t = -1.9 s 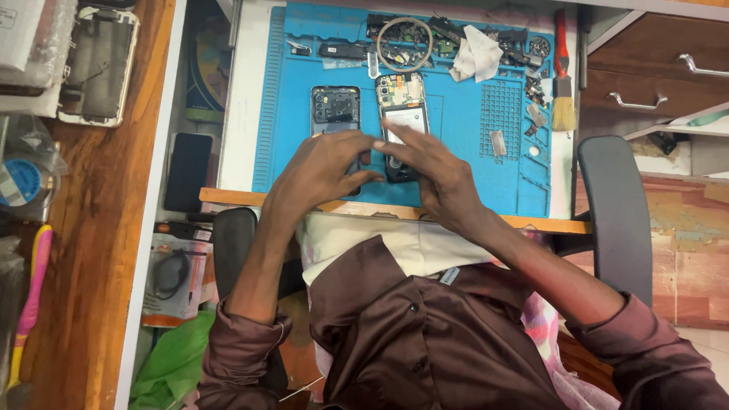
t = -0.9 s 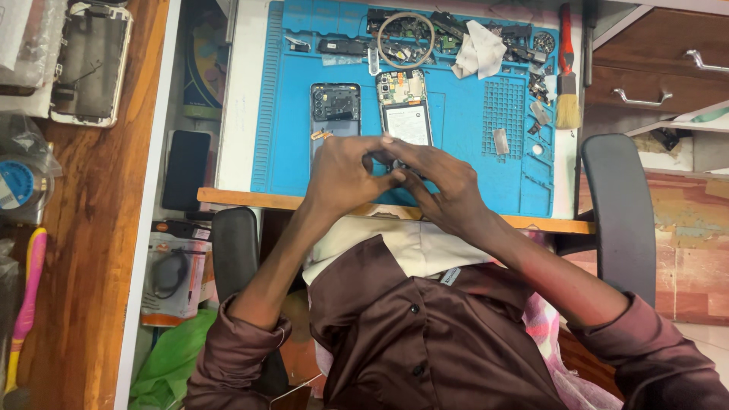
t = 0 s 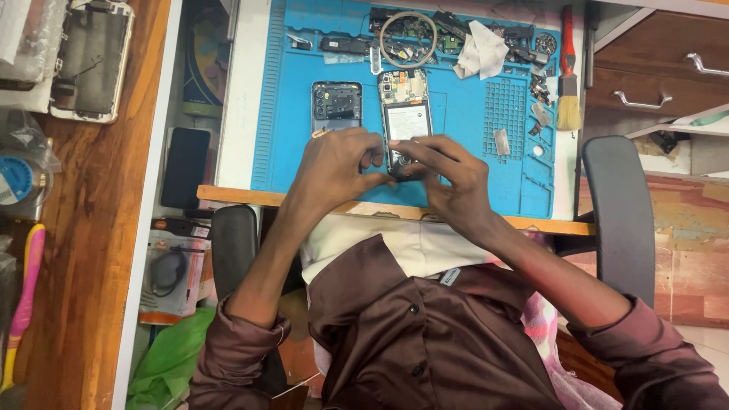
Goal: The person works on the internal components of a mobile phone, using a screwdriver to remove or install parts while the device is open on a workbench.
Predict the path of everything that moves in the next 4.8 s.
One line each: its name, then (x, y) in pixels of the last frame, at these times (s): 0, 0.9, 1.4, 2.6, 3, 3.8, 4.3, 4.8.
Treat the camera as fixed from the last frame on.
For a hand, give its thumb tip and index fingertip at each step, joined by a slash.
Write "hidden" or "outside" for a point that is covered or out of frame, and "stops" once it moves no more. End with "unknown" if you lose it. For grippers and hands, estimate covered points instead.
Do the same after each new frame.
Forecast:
silver precision screwdriver: hidden hidden hidden hidden (444, 132) (462, 124) (462, 127) (472, 121)
left hand: (390, 184)/(376, 161) (386, 181)/(388, 157) (384, 179)/(388, 163) (388, 181)/(385, 169) (370, 147)/(363, 138) (420, 180)/(410, 164) (421, 184)/(419, 176) (413, 180)/(416, 174)
right hand: (421, 165)/(396, 142) (429, 164)/(392, 141) (424, 164)/(396, 141) (403, 175)/(401, 137) (444, 130)/(468, 83) (452, 117)/(466, 81) (455, 118)/(473, 80) (468, 110)/(484, 73)

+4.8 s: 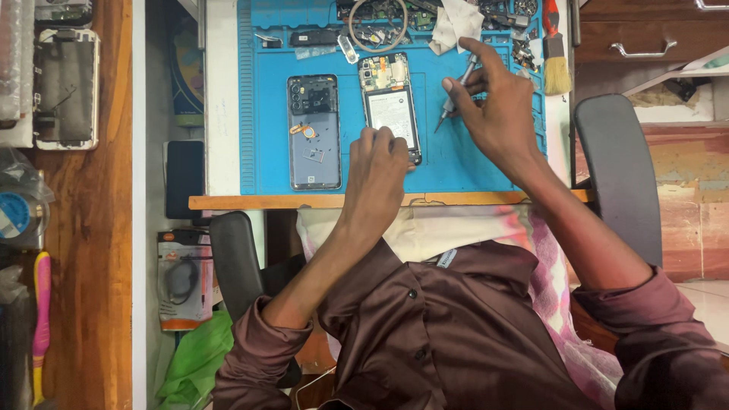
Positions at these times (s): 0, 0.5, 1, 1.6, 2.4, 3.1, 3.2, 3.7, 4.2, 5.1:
opened phone with exposed battery and circuit board: (390, 110) (390, 110) (390, 110) (390, 110) (389, 111) (390, 122) stops
silver precision screwdriver: (454, 95) (454, 96) (454, 99) (450, 104) (444, 116) (443, 126) (443, 126) (442, 126) (437, 123) (433, 116)
left hand: (400, 164)/(402, 157) (400, 166)/(397, 155) (389, 169)/(398, 156) (394, 167)/(394, 132) (370, 167)/(393, 137) (375, 164)/(388, 146) (379, 166)/(389, 149) (381, 169)/(387, 146) (381, 160)/(387, 141) (376, 189)/(386, 174)
right hand: (448, 83)/(461, 41) (449, 87)/(460, 45) (448, 89)/(460, 47) (442, 98)/(455, 51) (432, 105)/(437, 62) (429, 115)/(438, 70) (428, 116)/(437, 71) (428, 115)/(436, 70) (426, 127)/(437, 79) (404, 164)/(400, 113)

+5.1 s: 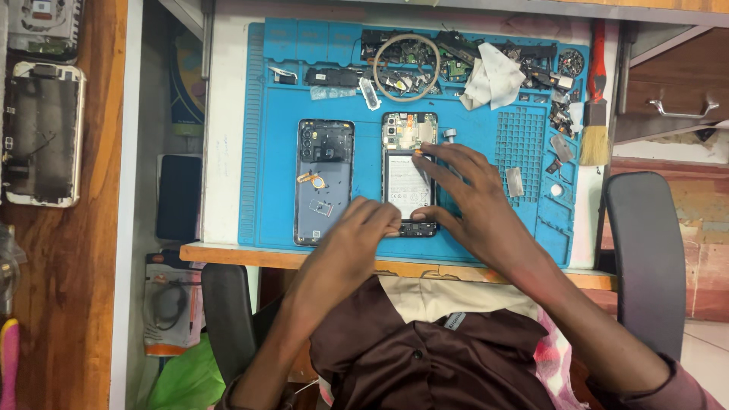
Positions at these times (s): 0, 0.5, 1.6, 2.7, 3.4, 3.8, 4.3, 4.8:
opened phone with exposed battery and circuit board: (409, 174) (408, 172) (411, 178) (423, 192) (414, 201) (432, 182) (391, 232) (376, 229)
left hand: (381, 240)/(394, 226) (383, 244)/(382, 232) (403, 237)/(396, 225) (427, 259)/(419, 199) (378, 203)/(370, 157) (381, 201)/(391, 179) (338, 189)/(420, 184) (324, 190)/(368, 148)
right hand: (415, 218)/(417, 160) (410, 241)/(404, 216) (454, 194)/(462, 150) (425, 152)/(442, 117) (434, 172)/(434, 126) (456, 143)/(449, 107) (394, 198)/(387, 159) (509, 197)/(526, 175)

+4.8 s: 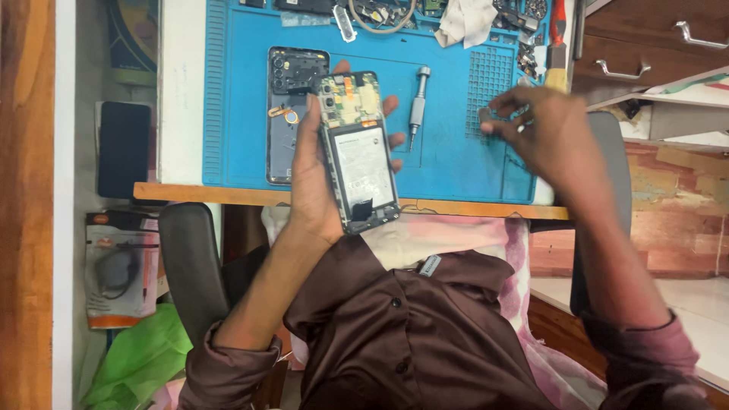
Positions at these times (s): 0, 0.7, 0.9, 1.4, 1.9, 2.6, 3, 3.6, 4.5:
opened phone with exposed battery and circuit board: (357, 151) (350, 116) (336, 113) (294, 104) (287, 101) (285, 104) (284, 106) (291, 112) (300, 110)
small thin metal pry blade: (485, 118) (482, 120) (471, 121) (395, 141) (386, 146) stops
left hand: (304, 103)/(348, 67) (292, 73)/(379, 64) (309, 75)/(371, 43) (290, 88)/(319, 46) (294, 93)/(314, 48) (315, 98)/(316, 57) (314, 98)/(313, 56) (315, 99)/(316, 60) (327, 99)/(329, 62)
right hand: (481, 127)/(496, 106) (489, 128)/(497, 113) (481, 129)/(486, 117) (402, 147)/(397, 127) (399, 150)/(398, 134) (394, 149)/(389, 136) (394, 156)/(386, 139) (392, 157)/(383, 145) (388, 156)/(381, 143)

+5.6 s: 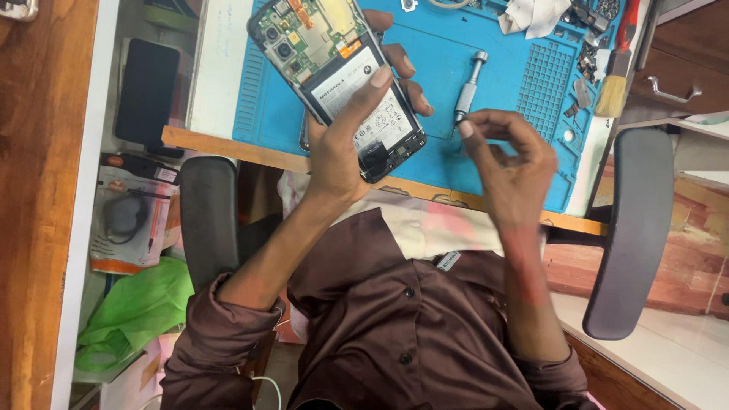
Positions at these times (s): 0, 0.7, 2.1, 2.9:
opened phone with exposed battery and circuit board: (339, 82) (344, 93) (374, 98) (376, 102)
small thin metal pry blade: (461, 117) (483, 136) (446, 158) (402, 173)
left hand: (382, 76)/(379, 29) (388, 90)/(382, 46) (327, 53)/(393, 55) (335, 58)/(397, 60)
right hand: (465, 125)/(468, 120) (416, 165)/(420, 147) (451, 161)/(451, 147) (428, 175)/(414, 163)

